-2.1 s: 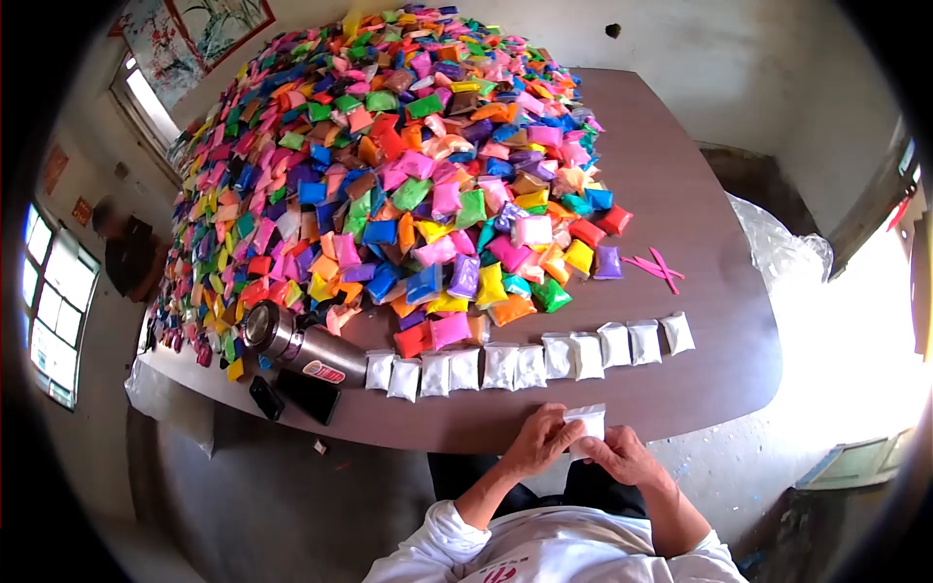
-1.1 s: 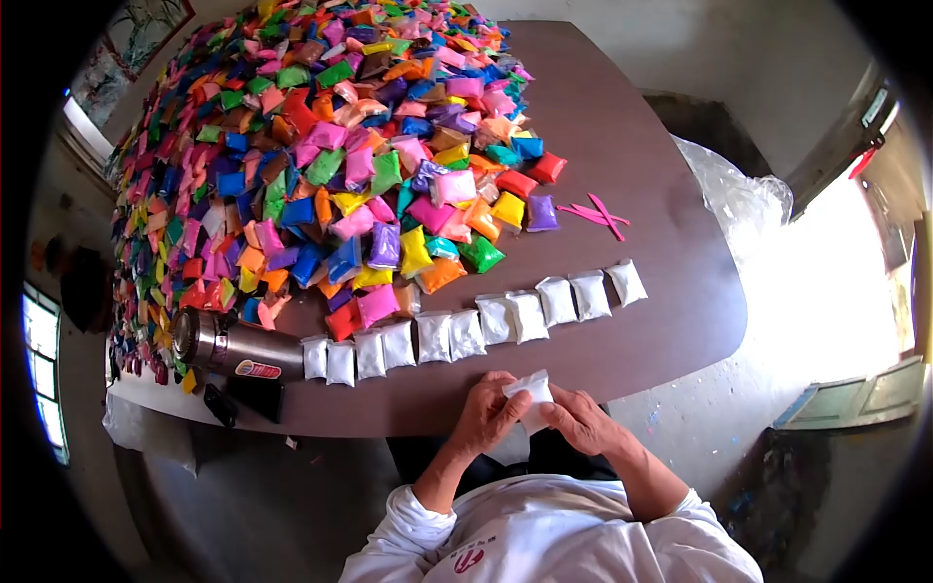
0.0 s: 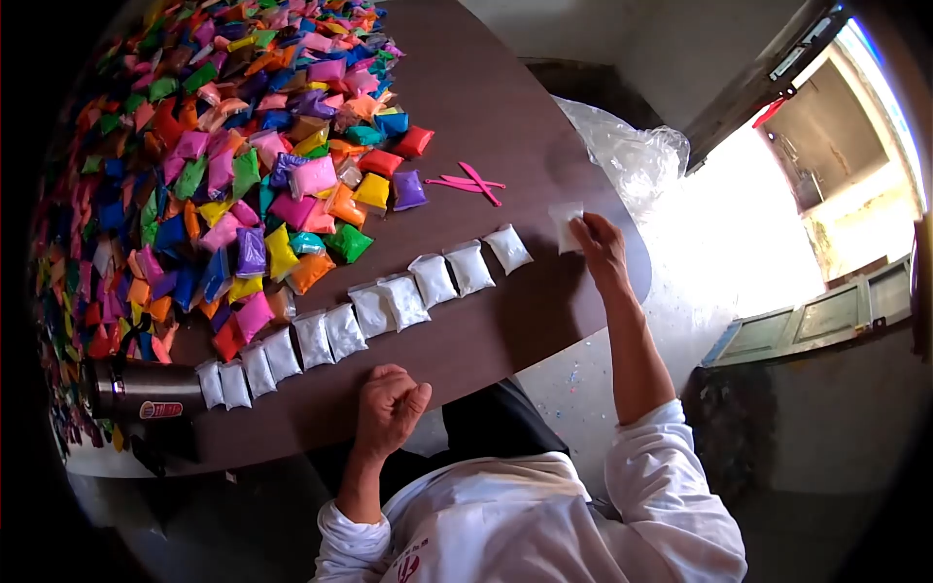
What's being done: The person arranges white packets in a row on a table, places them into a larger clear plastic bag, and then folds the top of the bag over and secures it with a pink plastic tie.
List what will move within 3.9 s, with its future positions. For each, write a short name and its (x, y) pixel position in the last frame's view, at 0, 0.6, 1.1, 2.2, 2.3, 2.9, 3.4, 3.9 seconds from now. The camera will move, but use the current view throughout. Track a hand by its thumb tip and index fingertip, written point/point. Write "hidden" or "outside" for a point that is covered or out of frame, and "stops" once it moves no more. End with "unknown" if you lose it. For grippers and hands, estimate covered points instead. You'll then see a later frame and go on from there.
small white packet: (567, 227) (527, 250) stops
left hand: (430, 384)/(407, 407) (434, 386)/(410, 405) (433, 391)/(416, 405) (433, 394)/(417, 397) (433, 396)/(419, 391) (438, 394)/(424, 385) stops
right hand: (575, 219)/(577, 218) (537, 235)/(543, 237) (484, 273)/(482, 269) (301, 431)/(290, 382) (321, 418)/(315, 369) (327, 409)/(323, 361) stops

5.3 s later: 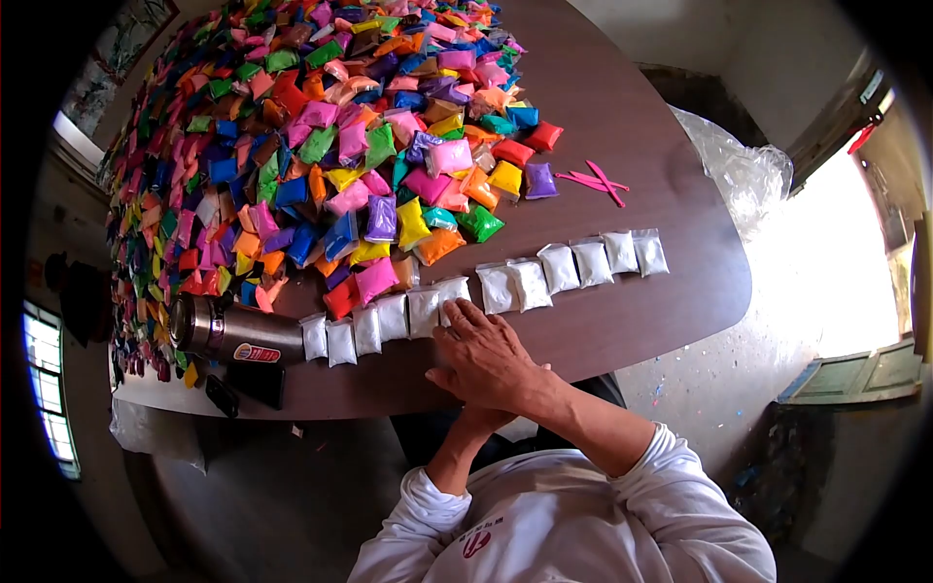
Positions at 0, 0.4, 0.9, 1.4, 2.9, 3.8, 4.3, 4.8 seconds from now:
large clear plastic bag: hidden hidden hidden hidden (787, 163) (567, 330) (538, 341) (549, 359)
left hand: (547, 376)/(537, 352) (537, 380)/(527, 349) (546, 377)/(541, 342) (549, 368)/(525, 383) (555, 361)/(527, 379) (426, 354)/(491, 332) (391, 351)/(464, 326) (414, 351)/(469, 330)
right hand: (433, 373)/(440, 329) (434, 373)/(440, 329) (485, 340)/(505, 296) (562, 302)/(583, 272) (798, 184)/(787, 180) (684, 297)/(643, 293) (634, 322)/(624, 330) (632, 323)/(619, 315)

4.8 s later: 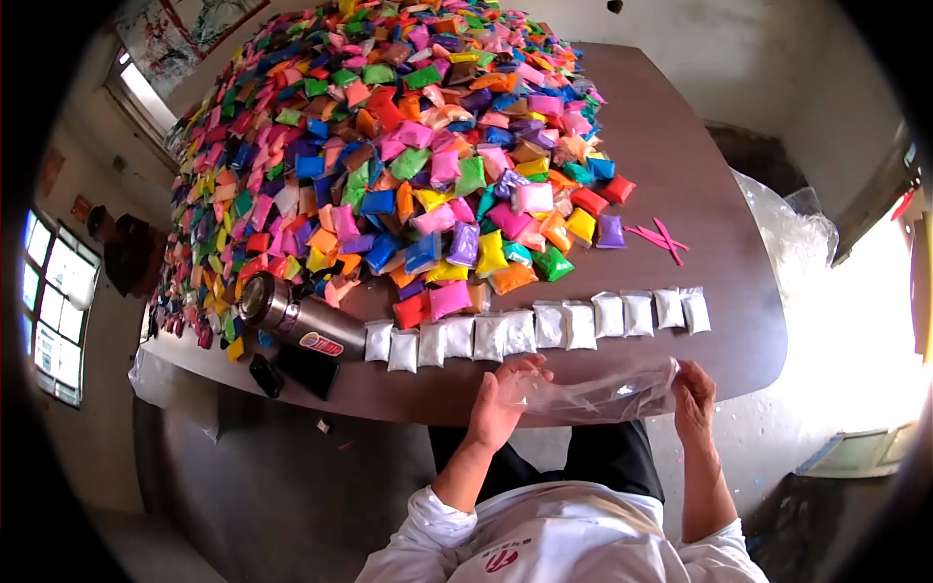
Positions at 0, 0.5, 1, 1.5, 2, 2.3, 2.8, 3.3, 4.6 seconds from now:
large clear plastic bag: (598, 395) (613, 408) (600, 422) (555, 420) (574, 395) (578, 395) (586, 401) (705, 344) (594, 337)
left hand: (478, 369)/(530, 359) (502, 374)/(537, 375) (506, 373)/(553, 374) (517, 384)/(534, 391) (534, 392)/(538, 394) (527, 385)/(531, 397) (509, 380)/(521, 401) (510, 383)/(541, 391) (555, 400)/(563, 388)
right hand: (676, 373)/(666, 364) (698, 379)/(684, 381) (631, 380)/(623, 380) (604, 376)/(585, 348) (619, 347)/(614, 317) (673, 328)/(659, 320) (637, 426)/(634, 430) (694, 390)/(694, 394) (556, 411)/(580, 393)

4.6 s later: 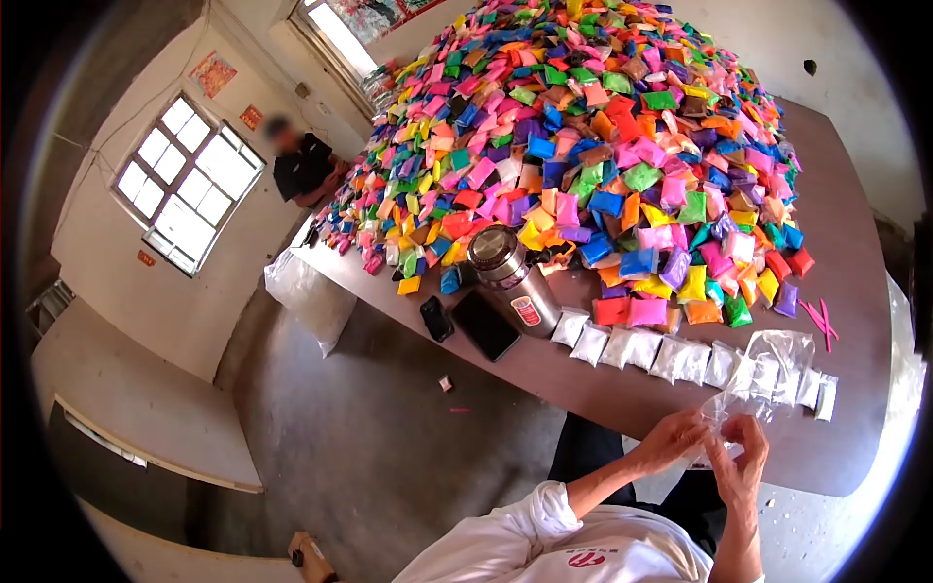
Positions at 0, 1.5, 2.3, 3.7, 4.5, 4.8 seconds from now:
large clear plastic bag: (755, 386) (771, 419) (763, 421) (769, 436) (760, 440) (732, 429)
left hand: (703, 432)/(710, 425) (698, 421)/(700, 411) (709, 440)/(714, 417) (701, 426)/(701, 422) (698, 422)/(699, 420) (671, 402)/(673, 403)
right hand: (707, 439)/(727, 431) (691, 460)/(695, 437) (714, 445)/(711, 429) (713, 464)/(717, 445) (671, 468)/(675, 453) (744, 465)/(744, 451)

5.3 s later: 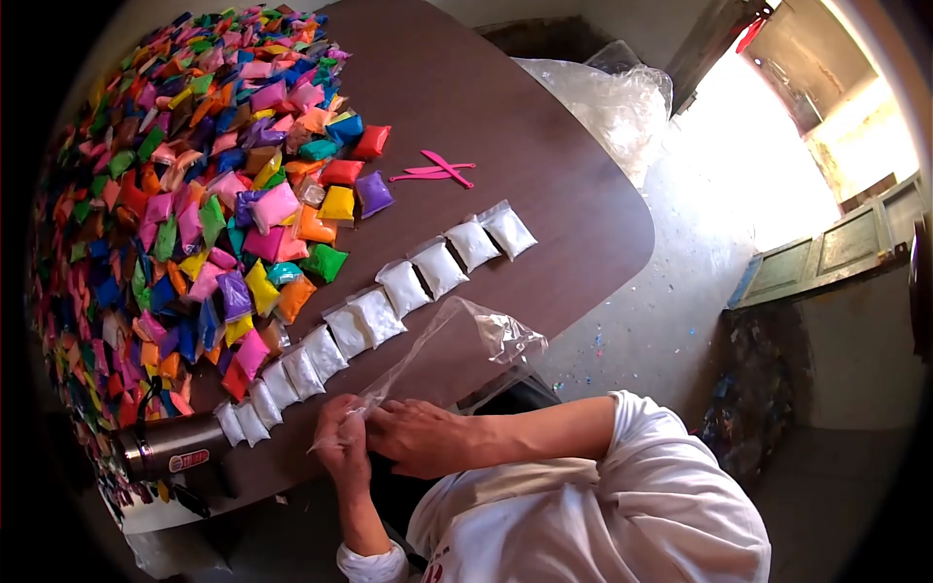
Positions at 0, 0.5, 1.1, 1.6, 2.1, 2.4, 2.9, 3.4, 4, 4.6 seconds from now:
small white packet: (507, 230) (507, 230) (507, 230) (507, 230) (507, 230) (507, 230) (507, 230) (515, 235) (469, 243) (603, 225)
small white packet: (471, 243) (471, 243) (471, 243) (471, 243) (471, 243) (471, 243) (471, 243) (471, 243) (471, 243) (603, 233)
large clear plastic bag: (449, 361) (428, 370) (438, 394) (427, 382) (441, 363) (449, 370) (437, 386) (430, 387) (427, 377) (429, 373)
left hand: (346, 413)/(356, 406) (341, 410)/(356, 408) (332, 414)/(346, 409) (325, 415)/(344, 410) (340, 412)/(357, 407) (344, 412)/(360, 410) (336, 417)/(355, 418) (334, 418)/(353, 416) (335, 417)/(353, 421) (352, 405)/(360, 403)
right hand: (396, 476)/(374, 445) (454, 389)/(468, 353) (391, 450)/(390, 446) (374, 446)/(367, 437) (445, 408)/(415, 392) (507, 342)/(495, 341) (567, 277)/(554, 281) (507, 232)/(523, 223) (461, 235)/(475, 227) (611, 221)/(581, 208)

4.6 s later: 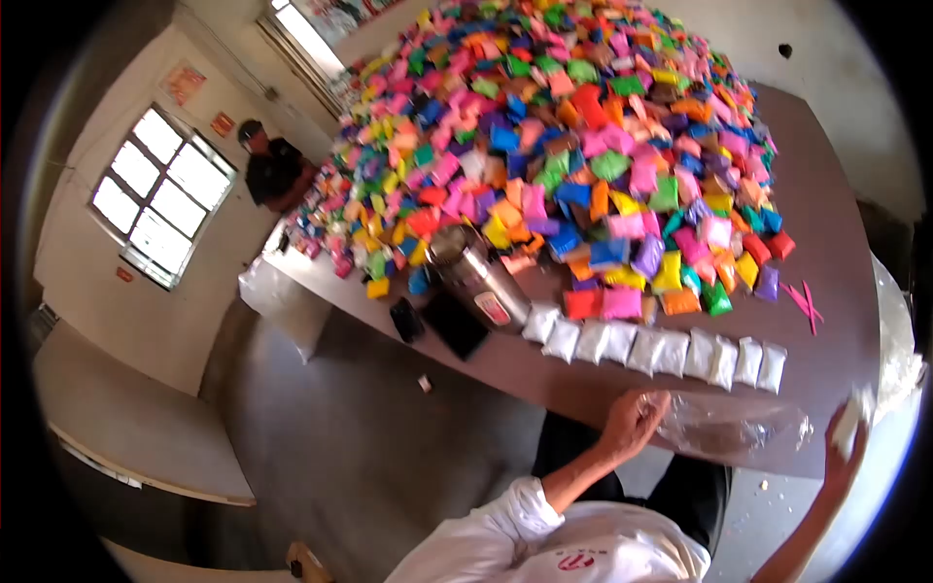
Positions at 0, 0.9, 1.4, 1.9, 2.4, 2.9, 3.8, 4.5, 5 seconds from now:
small white packet: (848, 427) (725, 438) (732, 415) (698, 424) (698, 423) (681, 425) (672, 426) stops
small white packet: (845, 433) (715, 442) (728, 419) (692, 430) (688, 427) (672, 430) (665, 433) stops
large clear plastic bag: (726, 427) (735, 425) (725, 419) (725, 421) (735, 415) (731, 414) (739, 411) (734, 418) (736, 419)
right hand: (855, 428)/(847, 405) (720, 431)/(742, 412) (718, 420)/(746, 394) (684, 443)/(708, 412) (677, 435)/(703, 421) (664, 434)/(691, 422) (665, 448)/(682, 417) (668, 444)/(681, 414) (698, 456)/(705, 437)

